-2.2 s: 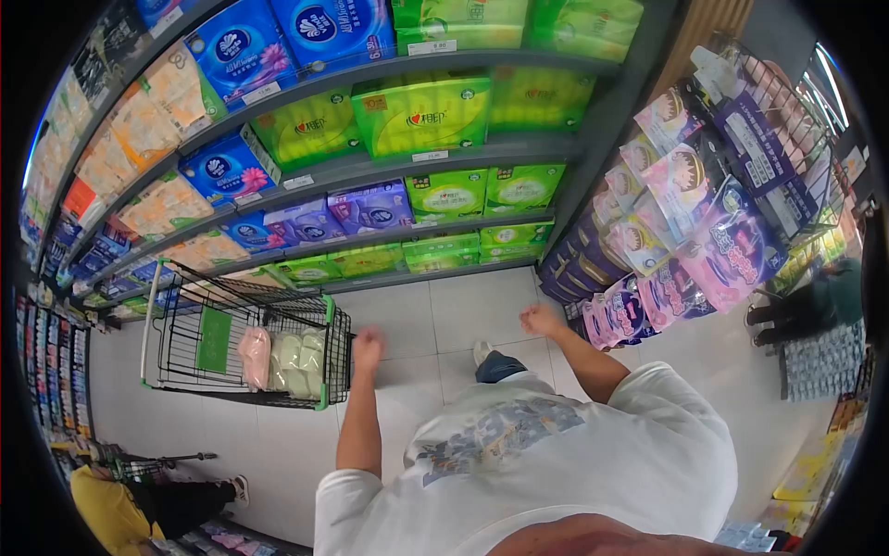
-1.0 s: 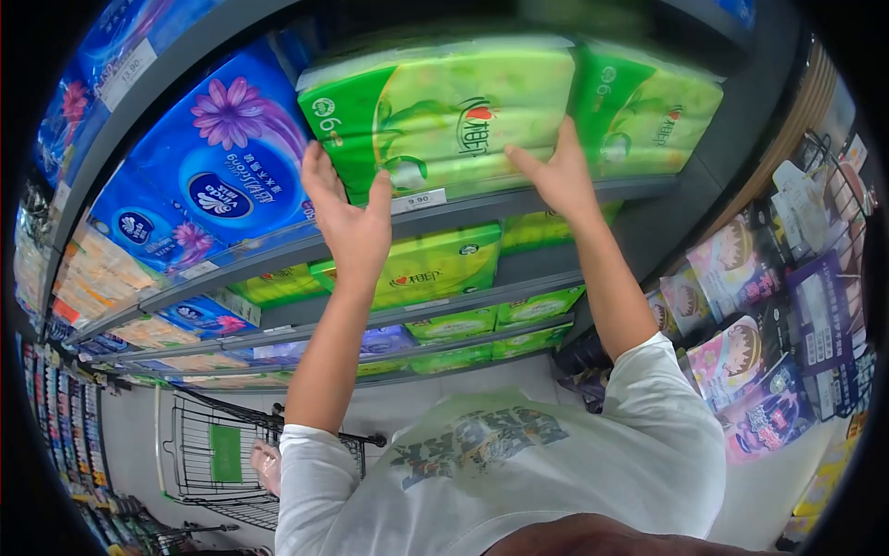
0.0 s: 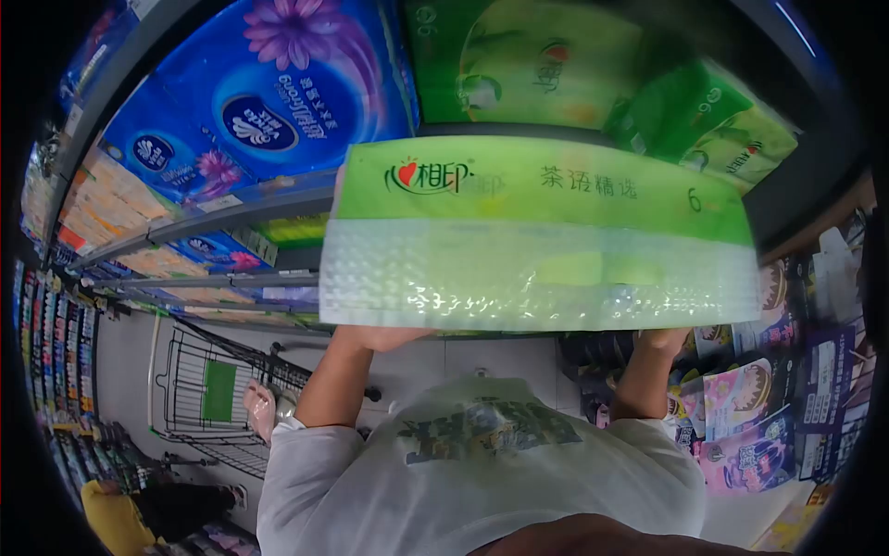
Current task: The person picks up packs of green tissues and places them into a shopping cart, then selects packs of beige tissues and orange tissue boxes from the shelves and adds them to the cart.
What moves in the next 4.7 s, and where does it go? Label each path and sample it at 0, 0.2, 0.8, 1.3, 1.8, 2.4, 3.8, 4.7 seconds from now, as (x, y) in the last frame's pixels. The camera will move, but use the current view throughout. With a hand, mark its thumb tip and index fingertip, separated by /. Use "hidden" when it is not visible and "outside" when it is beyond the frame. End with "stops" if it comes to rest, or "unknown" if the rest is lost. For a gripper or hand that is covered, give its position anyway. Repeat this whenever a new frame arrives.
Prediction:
green six-pack of tissues: (539, 234) (504, 289) (434, 334) (328, 412) (265, 448) (292, 446) stops
left hand: (438, 320)/(433, 249) (441, 339)/(401, 259) (405, 381)/(359, 336) (311, 451)/(285, 420) (232, 447)/(232, 438) (268, 438)/(265, 429) (328, 377)/(317, 358) (687, 162)/(657, 106)
right hand: (677, 323)/(678, 267) (575, 342)/(593, 287) (493, 340)/(487, 297) (359, 416)/(352, 357) (267, 447)/(274, 415) (291, 466)/(297, 455) (525, 400)/(522, 396) (754, 180)/(757, 168)

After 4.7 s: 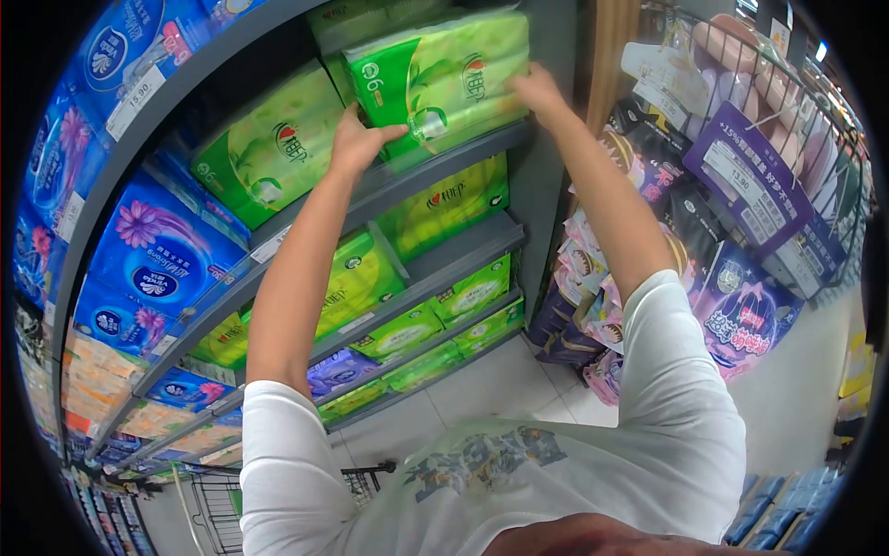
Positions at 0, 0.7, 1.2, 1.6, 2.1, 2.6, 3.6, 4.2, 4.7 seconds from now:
green six-pack of tissues: (442, 83) (405, 91) (394, 263) (412, 411) (364, 474) outside (272, 535) stops
left hand: (404, 128)/(370, 106) (383, 146)/(355, 116) (337, 348)/(312, 318) (384, 452)/(354, 426) (325, 507)/(310, 494) outside (239, 535)/(245, 531) (250, 526)/(258, 526) (253, 530)/(260, 527)
right hand: (505, 82)/(514, 69) (505, 69)/(519, 37) (468, 283)/(467, 238) (449, 406)/(442, 375) (373, 459)/(374, 433) outside/(353, 538) (266, 529)/(280, 521) (263, 521)/(286, 518) (263, 530)/(282, 519)

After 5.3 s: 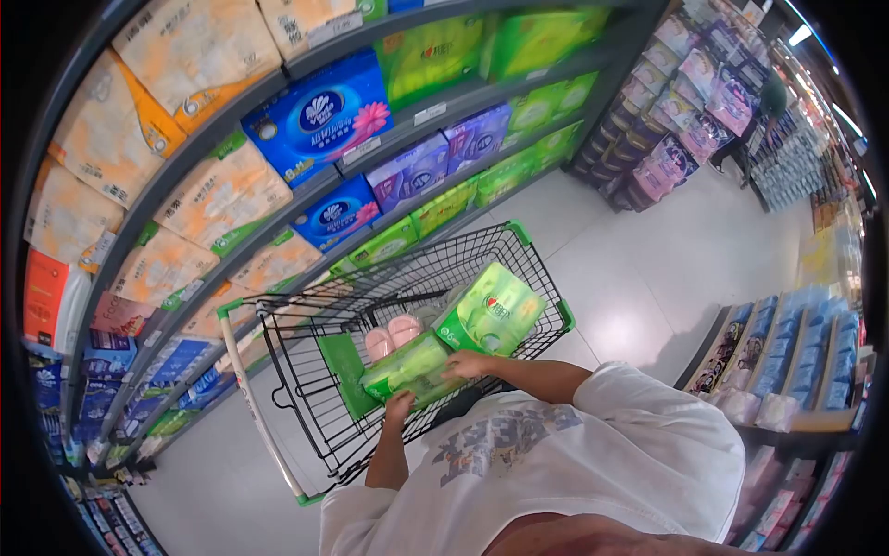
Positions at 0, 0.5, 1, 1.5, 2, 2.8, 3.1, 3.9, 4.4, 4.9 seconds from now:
left hand: (412, 392)/(409, 390) (420, 387)/(421, 387) (453, 357)/(450, 362) (604, 274)/(596, 279) (581, 302)/(575, 304) (560, 193)/(558, 196) (534, 175)/(533, 176) (525, 46)/(505, 35) (527, 54)/(512, 48) (530, 51)/(520, 46)
right hand: (440, 379)/(448, 365) (576, 311)/(572, 311) (618, 344)/(615, 346) (669, 351)/(665, 354) (668, 336)/(664, 339) (646, 208)/(645, 213) (614, 171)/(614, 177) (571, 39)/(562, 32) (577, 44)/(568, 34) (581, 42)/(573, 34)

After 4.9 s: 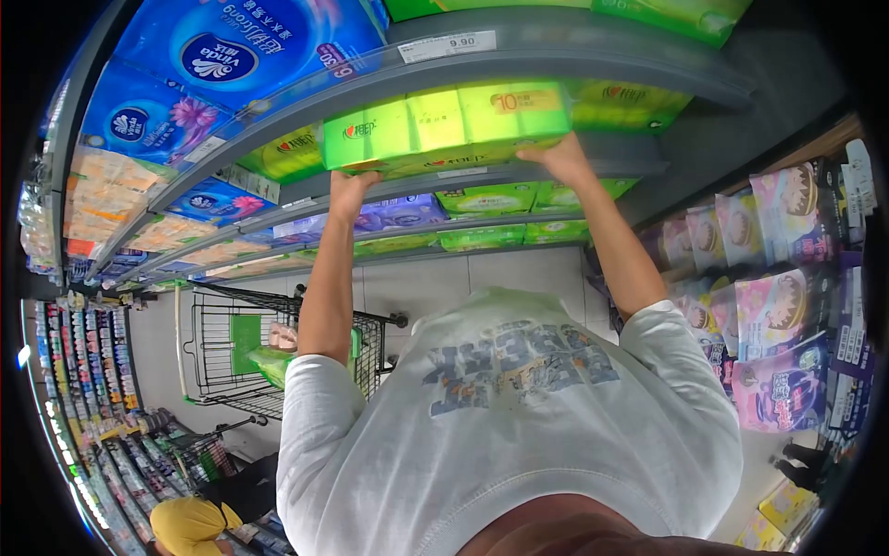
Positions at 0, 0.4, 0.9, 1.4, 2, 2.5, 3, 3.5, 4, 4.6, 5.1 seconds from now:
large green ten-roll tissue pack: (447, 128) (448, 173) (427, 201) (458, 343) (458, 455) (420, 487) (375, 465) (269, 390) (250, 334) (270, 321) (277, 320)
left hand: (377, 172)/(373, 158) (355, 199)/(352, 191) (292, 277)/(301, 243) (367, 307)/(389, 305) (381, 421)/(402, 418) (357, 482)/(372, 474) (310, 465)/(321, 458) (213, 396)/(217, 379) (205, 359)/(206, 345) (220, 346)/(225, 333) (226, 336)/(232, 320)
right hand: (521, 153)/(528, 128) (542, 177)/(548, 157) (547, 287)/(567, 227) (508, 368)/(522, 351) (483, 522)/(500, 505) (450, 542)/(449, 529) (394, 522)/(394, 507) (254, 436)/(278, 419) (240, 385)/(245, 371) (263, 358)/(271, 346) (258, 359)/(270, 348)

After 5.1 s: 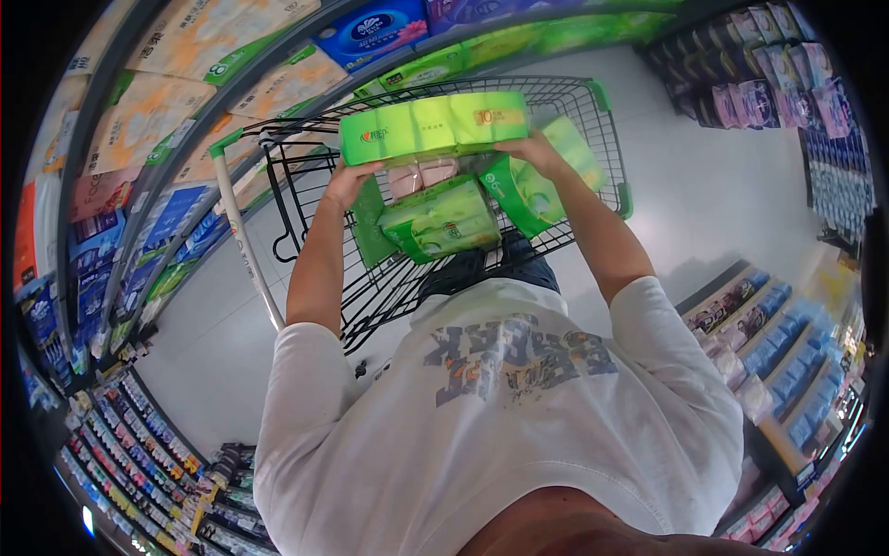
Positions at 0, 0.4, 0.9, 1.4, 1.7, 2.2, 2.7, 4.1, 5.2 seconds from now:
green six-pack of tissues: (439, 220) (439, 220) (435, 207) (217, 291) stops
large green ten-roll tissue pack: (433, 129) (425, 127) (194, 250) stops
wire shopping cart with green trim: (428, 197) (428, 197) (428, 197) (432, 196) (428, 189) (429, 191) (435, 224) (291, 280) (219, 302)
left hand: (378, 165)/(368, 145) (377, 159)/(358, 142) (401, 189)/(394, 180) (267, 253)/(257, 240) (235, 303)/(226, 304) (286, 317)/(286, 319) (305, 354)/(303, 360) (231, 391)/(231, 395) (256, 351)/(244, 347)
right hand: (498, 147)/(500, 129) (480, 145)/(491, 119) (476, 187)/(475, 181) (526, 231)/(524, 230) (510, 230)/(510, 232) (517, 247)/(517, 245) (524, 267)/(526, 266) (364, 299)/(375, 293) (335, 306)/(321, 282)

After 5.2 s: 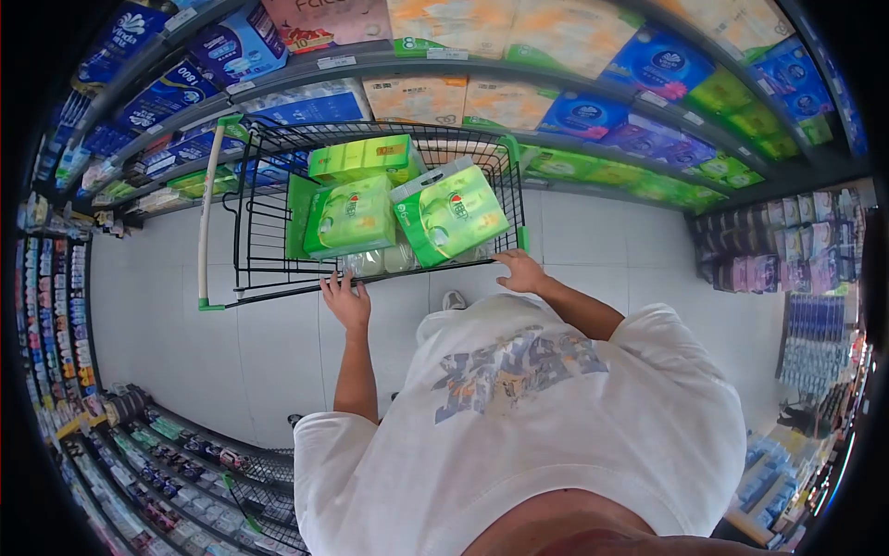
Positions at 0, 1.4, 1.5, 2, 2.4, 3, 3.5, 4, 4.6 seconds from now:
wire shopping cart with green trim: (368, 208) (351, 193) (355, 188) (347, 183) (332, 189) (316, 192) (328, 171) stops
left hand: (359, 286)/(348, 273) (351, 283)/(343, 273) (366, 282)/(356, 270) (372, 271)/(359, 259) (360, 267)/(349, 264) (340, 271)/(338, 268) (381, 56)/(370, 44) (418, 14)/outside (410, 50)/(404, 38)
right hand: (500, 282)/(494, 257) (499, 226)/(478, 212) (502, 218)/(479, 205) (486, 197)/(467, 191) (473, 194)/(463, 194) (453, 197)/(458, 202) (504, 33)/(519, 22) (499, 20)/(516, 9) (502, 48)/(508, 35)

